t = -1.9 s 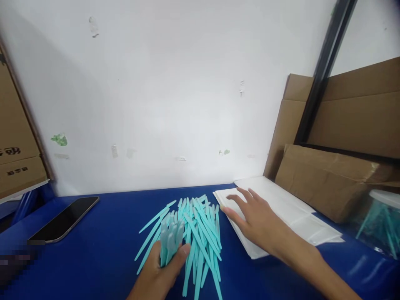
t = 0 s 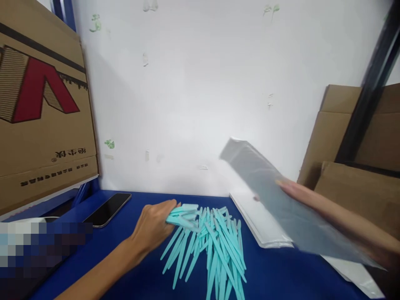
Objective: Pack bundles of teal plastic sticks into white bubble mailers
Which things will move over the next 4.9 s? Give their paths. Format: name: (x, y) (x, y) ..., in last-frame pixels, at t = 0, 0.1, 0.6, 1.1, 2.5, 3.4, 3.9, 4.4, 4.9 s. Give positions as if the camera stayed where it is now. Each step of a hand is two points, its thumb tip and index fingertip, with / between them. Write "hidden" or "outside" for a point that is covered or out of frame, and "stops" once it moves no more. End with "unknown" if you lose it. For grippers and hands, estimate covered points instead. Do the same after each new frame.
bundle of teal plastic sticks: (178, 217) (173, 210) (171, 204) (174, 209) (177, 211) (177, 222) (176, 225) (177, 222) (175, 220)
white bubble mailer: hidden (264, 226) (243, 253) (242, 256) (241, 253) (233, 259) (231, 264) (233, 262) (233, 261)
left hand: (177, 209)/(169, 222) (172, 203)/(165, 215) (166, 195)/(160, 203) (168, 195)/(162, 203) (162, 208)/(164, 210) (169, 206)/(172, 213) (168, 205)/(174, 213) (162, 210)/(173, 215) (175, 205)/(169, 210)

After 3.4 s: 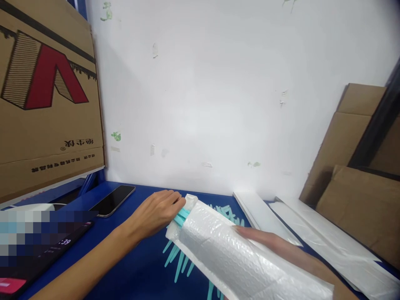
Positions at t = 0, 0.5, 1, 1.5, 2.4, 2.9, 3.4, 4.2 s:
bundle of teal plastic sticks: (182, 217) (181, 220) (182, 217) (180, 215) (199, 171) hidden hidden hidden
white bubble mailer: (244, 258) (241, 264) (243, 263) (243, 262) (249, 236) (255, 227) (208, 242) (216, 255)
left hand: (174, 200)/(177, 208) (173, 200)/(179, 208) (167, 204)/(177, 210) (180, 200)/(174, 205) (172, 188)/(174, 174) (187, 214)/(196, 204) (195, 215)/(197, 211) (209, 216)/(204, 203)
right hand: (232, 223)/(213, 252) (226, 227)/(208, 256) (229, 226)/(209, 255) (230, 225)/(210, 257) (257, 213)/(223, 225) (260, 213)/(232, 219) (229, 242)/(210, 223) (240, 211)/(231, 215)

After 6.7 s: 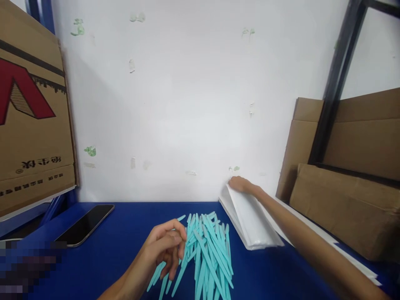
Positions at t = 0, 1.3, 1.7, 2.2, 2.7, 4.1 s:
white bubble mailer: (251, 217) hidden (249, 223) (249, 225) (251, 221) (251, 221)
bundle of teal plastic sticks: hidden hidden hidden hidden (168, 253) (169, 234)
left hand: (185, 232)/(185, 242) (189, 239)/(189, 250) (190, 242)/(190, 252) (188, 242)/(188, 252) (165, 224)/(153, 226) (159, 243)/(161, 240)

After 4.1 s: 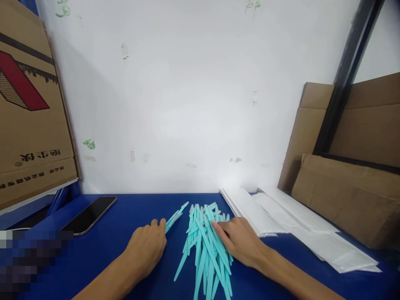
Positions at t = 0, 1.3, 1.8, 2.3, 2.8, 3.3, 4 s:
bundle of teal plastic sticks: (170, 223) (193, 233) (196, 235) (196, 240) (174, 214) (168, 219) (174, 216)
left hand: (160, 232)/(162, 229) (195, 234)/(195, 226) (200, 241)/(205, 237) (213, 263)/(214, 237) (176, 218)/(173, 228) (162, 223)/(162, 222) (181, 216)/(173, 232)
right hand: (214, 223)/(227, 244) (211, 221)/(210, 220) (207, 229)/(206, 229) (204, 234)/(207, 237) (218, 212)/(214, 214) (214, 224)/(208, 226) (214, 225)/(210, 228)

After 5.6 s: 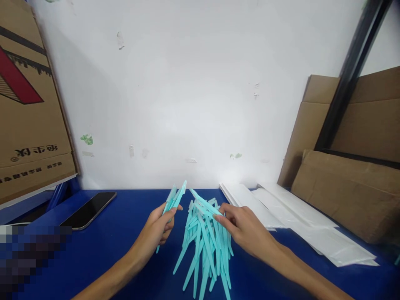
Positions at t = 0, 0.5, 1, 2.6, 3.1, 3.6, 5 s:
bundle of teal plastic sticks: (169, 209) (175, 222) (159, 216) (148, 224) (160, 229) (161, 225) (164, 221)
left hand: (179, 204)/(180, 209) (192, 220)/(188, 226) (176, 207)/(177, 211) (174, 215)/(166, 244) (186, 223)/(175, 258) (183, 217)/(176, 234) (182, 218)/(178, 225)
right hand: (216, 215)/(223, 225) (200, 235)/(209, 245) (210, 218)/(215, 232) (167, 215)/(149, 232) (172, 224)/(161, 238) (178, 213)/(159, 223) (162, 199)/(144, 208)

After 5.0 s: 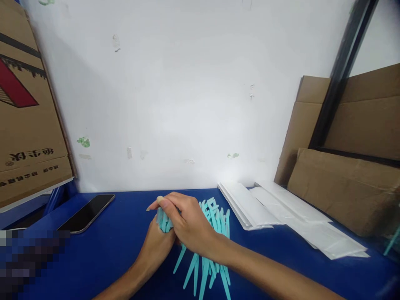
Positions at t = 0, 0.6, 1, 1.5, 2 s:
bundle of teal plastic sticks: (164, 222) (160, 214) (164, 212) (165, 210) (174, 226)
white bubble mailer: (292, 202) (292, 202) (294, 201) (298, 190) hidden
left hand: (182, 218)/(178, 225) (176, 217)/(174, 224) (180, 211)/(164, 226) (180, 210)/(166, 224) (170, 215)/(160, 231)
right hand: (161, 200)/(144, 209) (156, 216)/(146, 202) (260, 173)/(268, 170) (270, 179)/(282, 171) unknown

